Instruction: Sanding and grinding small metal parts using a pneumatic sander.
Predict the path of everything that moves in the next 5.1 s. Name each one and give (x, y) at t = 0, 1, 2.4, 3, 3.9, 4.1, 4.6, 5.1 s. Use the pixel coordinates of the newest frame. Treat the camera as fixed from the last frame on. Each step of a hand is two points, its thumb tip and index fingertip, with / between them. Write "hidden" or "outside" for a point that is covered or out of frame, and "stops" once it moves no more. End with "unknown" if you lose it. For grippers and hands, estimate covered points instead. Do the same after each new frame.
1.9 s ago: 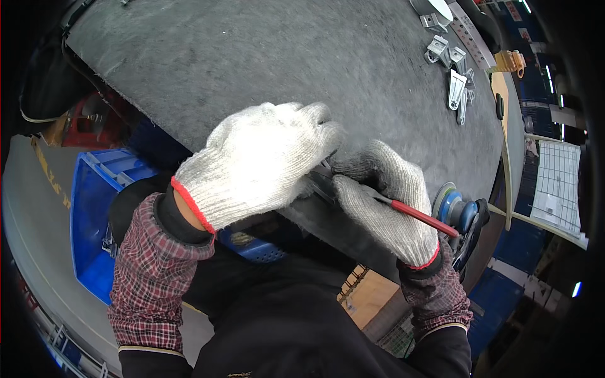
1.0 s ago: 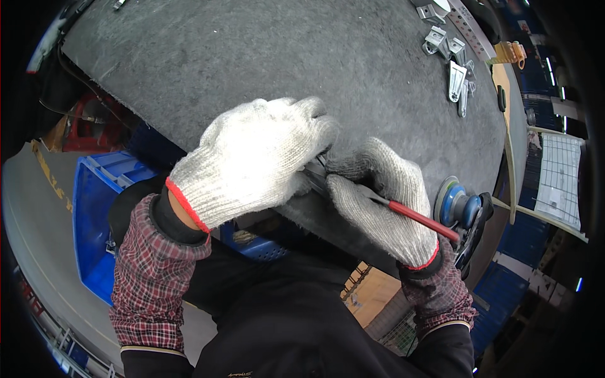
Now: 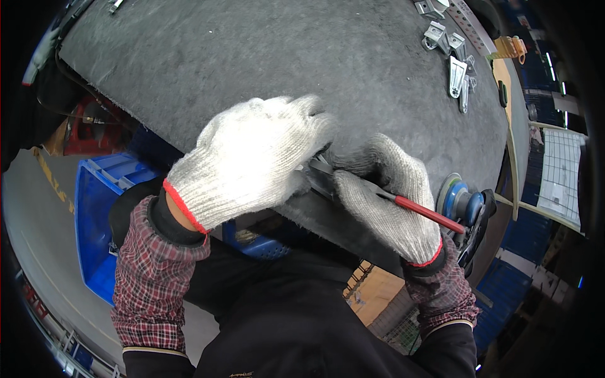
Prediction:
red-handled metal file: (395, 199) (383, 263) (408, 239) (401, 252) (409, 234) (410, 234) (402, 256) (405, 228)
silver metal bracket: (437, 36) (437, 36) (321, 170) (328, 181) (331, 182) stops
left hand: (297, 168)/(312, 135) (236, 120)/(238, 36) (298, 173)/(332, 135) (298, 175)/(328, 152) (302, 169)/(327, 151) (304, 166)/(330, 151) (305, 162)/(330, 150) (303, 170)/(327, 152)
right hand: (337, 181)/(339, 167) (365, 243)/(376, 234) (369, 222)/(373, 210) (358, 228)/(362, 211) (362, 221)/(366, 204) (365, 219)/(369, 202) (369, 240)/(362, 213) (352, 214)/(359, 198)

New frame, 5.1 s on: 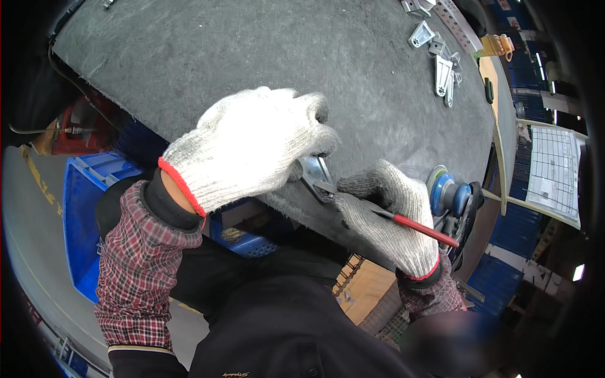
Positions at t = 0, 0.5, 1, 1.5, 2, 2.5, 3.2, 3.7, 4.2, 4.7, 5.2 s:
red-handled metal file: (392, 216) (394, 213) (383, 188) (379, 195) (378, 196) (380, 197) (381, 256) (376, 264) (368, 246) (386, 248) (392, 217)
silver metal bracket: (317, 176) (317, 175) (314, 169) (311, 166) (310, 167) (311, 165) (87, 246) hidden hidden hidden hidden
silver metal bracket: (415, 8) (415, 8) (415, 8) (415, 8) (415, 8) (415, 8) (415, 8) (422, 10) (408, 16) (303, 115) (301, 163)
left hand: (288, 162)/(311, 144) (286, 162)/(311, 141) (293, 160)/(317, 123) (290, 163)/(315, 125) (293, 162)/(318, 123) (292, 164)/(316, 125) (78, 255)/(57, 236) (413, 11)/outside (408, 11)/(395, 6) (275, 121)/(284, 99) (281, 163)/(307, 141)
right hand: (338, 203)/(344, 188) (341, 202)/(349, 188) (327, 173)/(330, 156) (326, 180)/(328, 161) (325, 178)/(325, 160) (327, 181)/(327, 160) (365, 238)/(371, 232) (355, 246)/(368, 238) (352, 229)/(360, 225) (364, 224)/(368, 220) (344, 203)/(350, 191)

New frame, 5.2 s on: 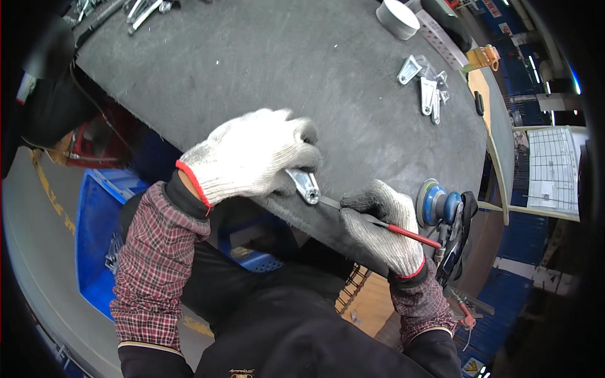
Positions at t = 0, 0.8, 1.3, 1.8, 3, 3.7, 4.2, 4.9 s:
red-handled metal file: (384, 225) (370, 222) (375, 220) (373, 216) (374, 217) (373, 208) (360, 185) (362, 189)
left hand: (288, 182)/(309, 163) (289, 184)/(308, 167) (292, 180)/(307, 163) (295, 180)/(311, 162) (289, 175)/(309, 153) (289, 173)/(307, 150) (285, 157)/(308, 129) (287, 156)/(308, 128)
right hand: (341, 214)/(346, 204) (328, 210)/(335, 197) (330, 214)/(332, 200) (335, 214)/(328, 194) (330, 207)/(335, 194) (326, 202)/(331, 190) (314, 175)/(314, 158) (314, 178)/(317, 163)

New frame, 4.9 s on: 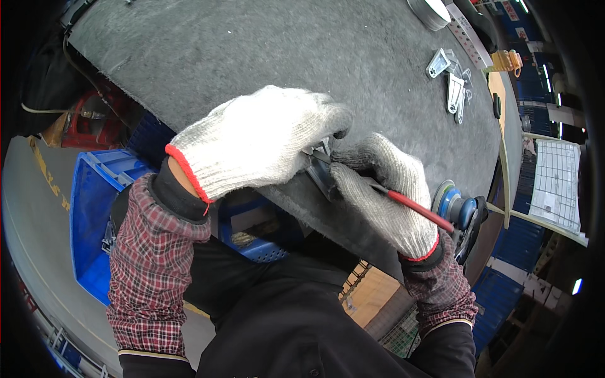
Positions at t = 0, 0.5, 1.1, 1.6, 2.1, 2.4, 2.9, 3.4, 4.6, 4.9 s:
red-handled metal file: (387, 192) (400, 208) (382, 265) (384, 272) (408, 255) (400, 244) (394, 253) (400, 247) (403, 226) (401, 205)
silver metal bracket: (437, 63) (437, 63) (437, 63) (398, 69) (326, 169) (329, 178) (333, 185) (333, 187) stops
left hand: (299, 145)/(325, 114) (299, 149)/(322, 114) (183, 104)/(174, 23) (416, 68)/(407, 47) (297, 169)/(332, 131) (305, 173)/(345, 140) (313, 175)/(336, 153) (310, 179)/(334, 155) (308, 178)/(333, 152) (313, 175)/(341, 143)
right hand: (334, 174)/(337, 158) (350, 191)/(354, 181) (365, 247)/(373, 241) (364, 251)/(377, 241) (375, 242)/(380, 235) (358, 229)/(363, 214) (354, 235)/(359, 224) (357, 232)/(362, 219) (353, 216)/(361, 202) (352, 187)/(353, 173)

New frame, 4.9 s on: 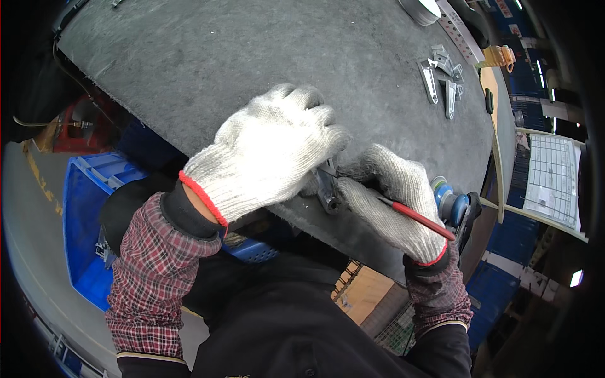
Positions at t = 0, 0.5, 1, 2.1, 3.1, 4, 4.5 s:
red-handled metal file: (391, 204) (388, 209) (390, 207) (368, 273) (383, 256) (385, 234) (383, 227)
silver metal bracket: (442, 63) (442, 63) (442, 63) (442, 63) (324, 131) (305, 174) (308, 177)
silver metal bracket: (441, 54) (441, 54) (441, 54) (441, 54) (362, 96) stops
left hand: (302, 174)/(330, 141) (296, 174)/(326, 139) (297, 174)/(325, 139) (208, 78)/(209, 12) (319, 138)/(325, 108) (284, 165)/(306, 139) (278, 159)/(305, 134)
right hand: (341, 187)/(342, 172) (336, 191)/(340, 176) (339, 192)/(343, 178) (350, 262)/(354, 253) (359, 237)/(360, 235) (338, 219)/(342, 202) (334, 215)/(340, 200)

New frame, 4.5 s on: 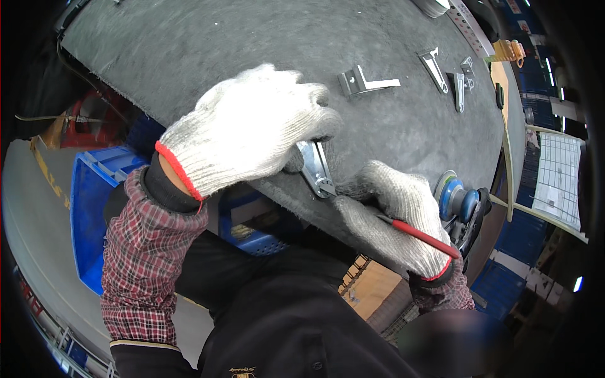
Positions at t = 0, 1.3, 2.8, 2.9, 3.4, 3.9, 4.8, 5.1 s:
red-handled metal file: (391, 222) (395, 206) (398, 218) (408, 234) (389, 239) (395, 235) (408, 221) (400, 210)
silver metal bracket: (316, 168) (318, 169) (304, 150) (233, 122) hidden hidden hidden hidden
silver metal bracket: (367, 83) (367, 83) (367, 83) (367, 83) (367, 83) (345, 144) (327, 148) (324, 156)
left hand: (285, 150)/(312, 125) (295, 151)/(319, 122) (281, 151)/(296, 115) (209, 122)/(199, 86) (237, 58)/(231, 30) (315, 136)/(326, 112) (305, 135)/(325, 115) (302, 148)/(325, 128)
right hand: (340, 208)/(348, 192) (341, 196)/(347, 180) (344, 203)/(352, 192) (371, 213)/(377, 209) (371, 222)/(374, 213) (369, 219)/(371, 217) (364, 199)/(369, 190) (351, 192)/(355, 178)

